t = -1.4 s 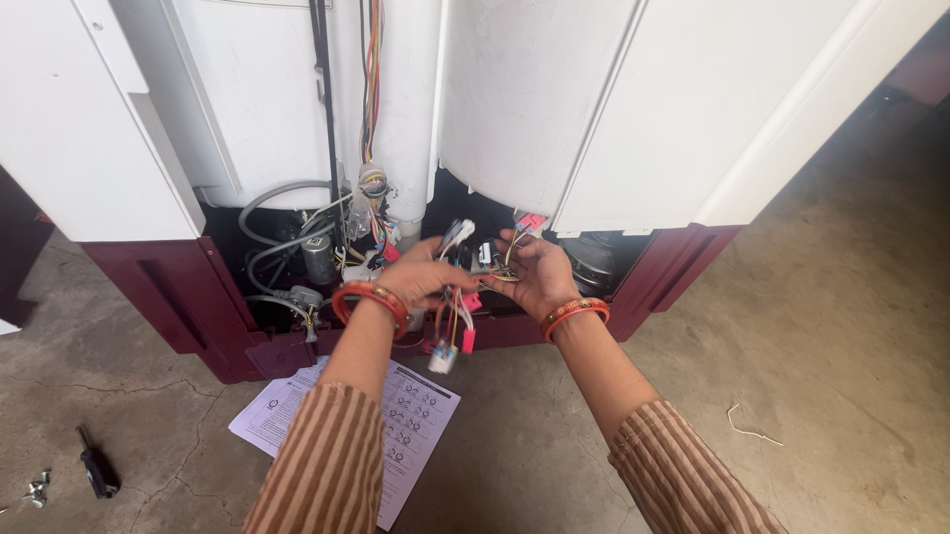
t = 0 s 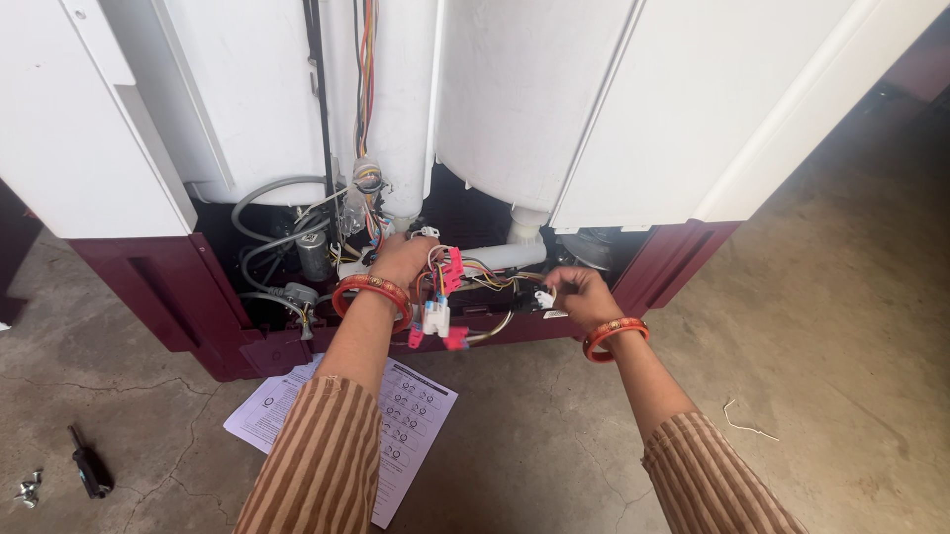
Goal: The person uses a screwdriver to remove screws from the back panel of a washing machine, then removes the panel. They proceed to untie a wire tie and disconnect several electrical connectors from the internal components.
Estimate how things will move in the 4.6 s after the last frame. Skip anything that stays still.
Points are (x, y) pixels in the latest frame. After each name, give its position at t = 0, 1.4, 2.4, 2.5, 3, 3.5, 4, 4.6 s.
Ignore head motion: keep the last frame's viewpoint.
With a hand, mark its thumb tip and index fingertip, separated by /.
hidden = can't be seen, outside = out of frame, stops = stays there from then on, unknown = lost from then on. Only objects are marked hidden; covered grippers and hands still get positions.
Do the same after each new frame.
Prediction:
wire bundle with black, pink and white connectors: (468, 285) (477, 283) (470, 278) (469, 278) (481, 280) (489, 281) (491, 291) (484, 313)
left hand: (435, 248)/(435, 253) (467, 267)/(465, 239) (364, 264)/(356, 258) (350, 266)/(342, 252) (365, 246)/(360, 227) (401, 254)/(349, 232) (487, 235)/(453, 229) (484, 300)/(473, 284)
right hand: (551, 302)/(542, 292) (489, 225)/(487, 199) (459, 245)/(464, 238) (461, 247)/(464, 239) (473, 248)/(480, 240) (493, 233)/(489, 241) (479, 264)/(476, 248) (557, 312)/(552, 307)

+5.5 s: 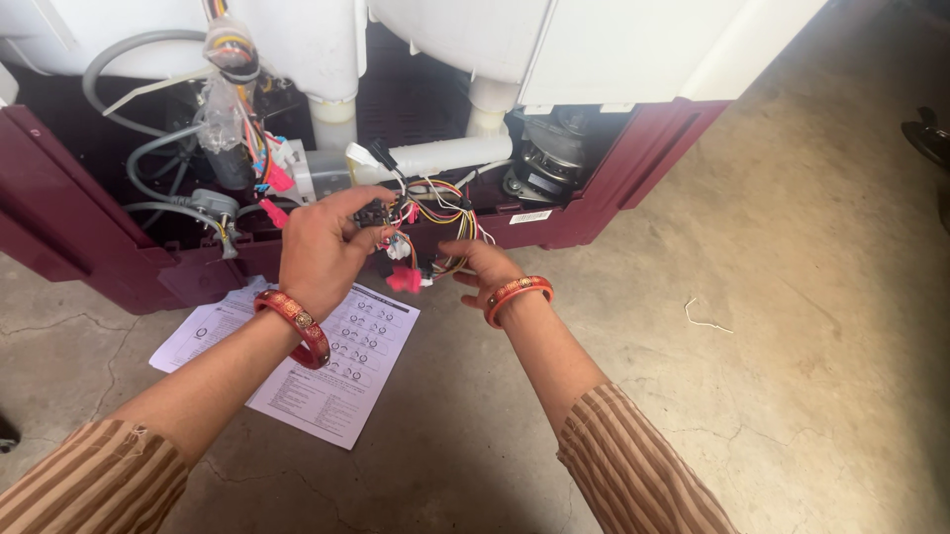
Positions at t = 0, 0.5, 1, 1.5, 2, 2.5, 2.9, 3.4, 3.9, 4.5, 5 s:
wire bundle with black, pink and white connectors: (410, 227) (421, 219) (437, 215) (468, 188) (464, 193) (465, 193) (468, 201) (464, 206) (469, 195) (465, 192) (475, 186)
left hand: (389, 230)/(390, 197) (374, 211)/(380, 177) (420, 217)/(399, 155) (450, 198)/(457, 148) (438, 188)/(439, 152) (441, 193)/(463, 158) (434, 205)/(469, 173) (436, 204)/(469, 175) (447, 187)/(469, 165) (440, 189)/(458, 155) (457, 188)/(467, 153)
right hand: (444, 247)/(444, 248) (462, 227)/(462, 230) (481, 197)/(514, 184) (495, 192)/(496, 174) (488, 199)/(502, 189) (501, 184)/(497, 171) (495, 193)/(488, 180) (490, 198)/(481, 186) (497, 188)/(489, 180) (496, 188)/(491, 173) (504, 182)/(493, 171)

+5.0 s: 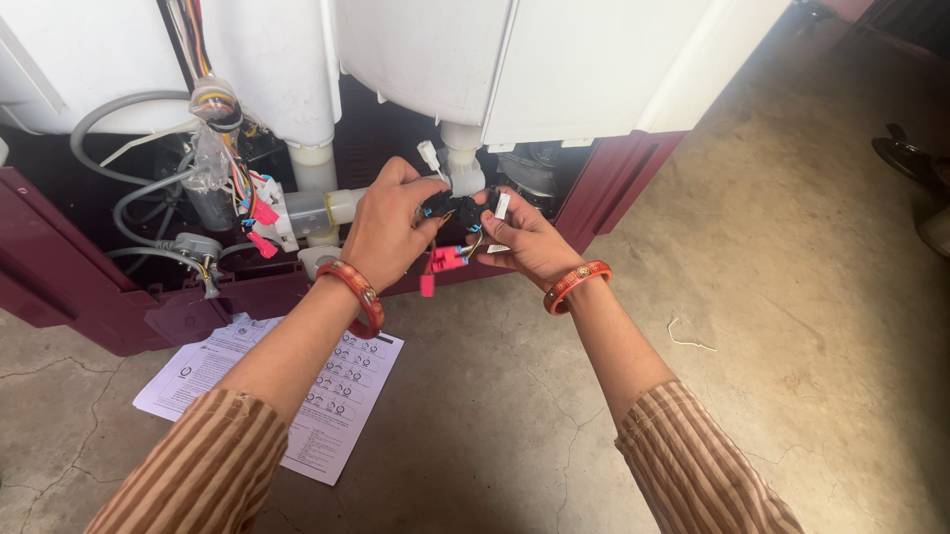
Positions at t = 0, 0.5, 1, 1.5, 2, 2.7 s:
left hand: (436, 223)/(445, 190) (437, 227)/(459, 192) (448, 220)/(461, 196) (447, 246)/(437, 219) (439, 250)/(438, 230) (421, 242)/(441, 218)

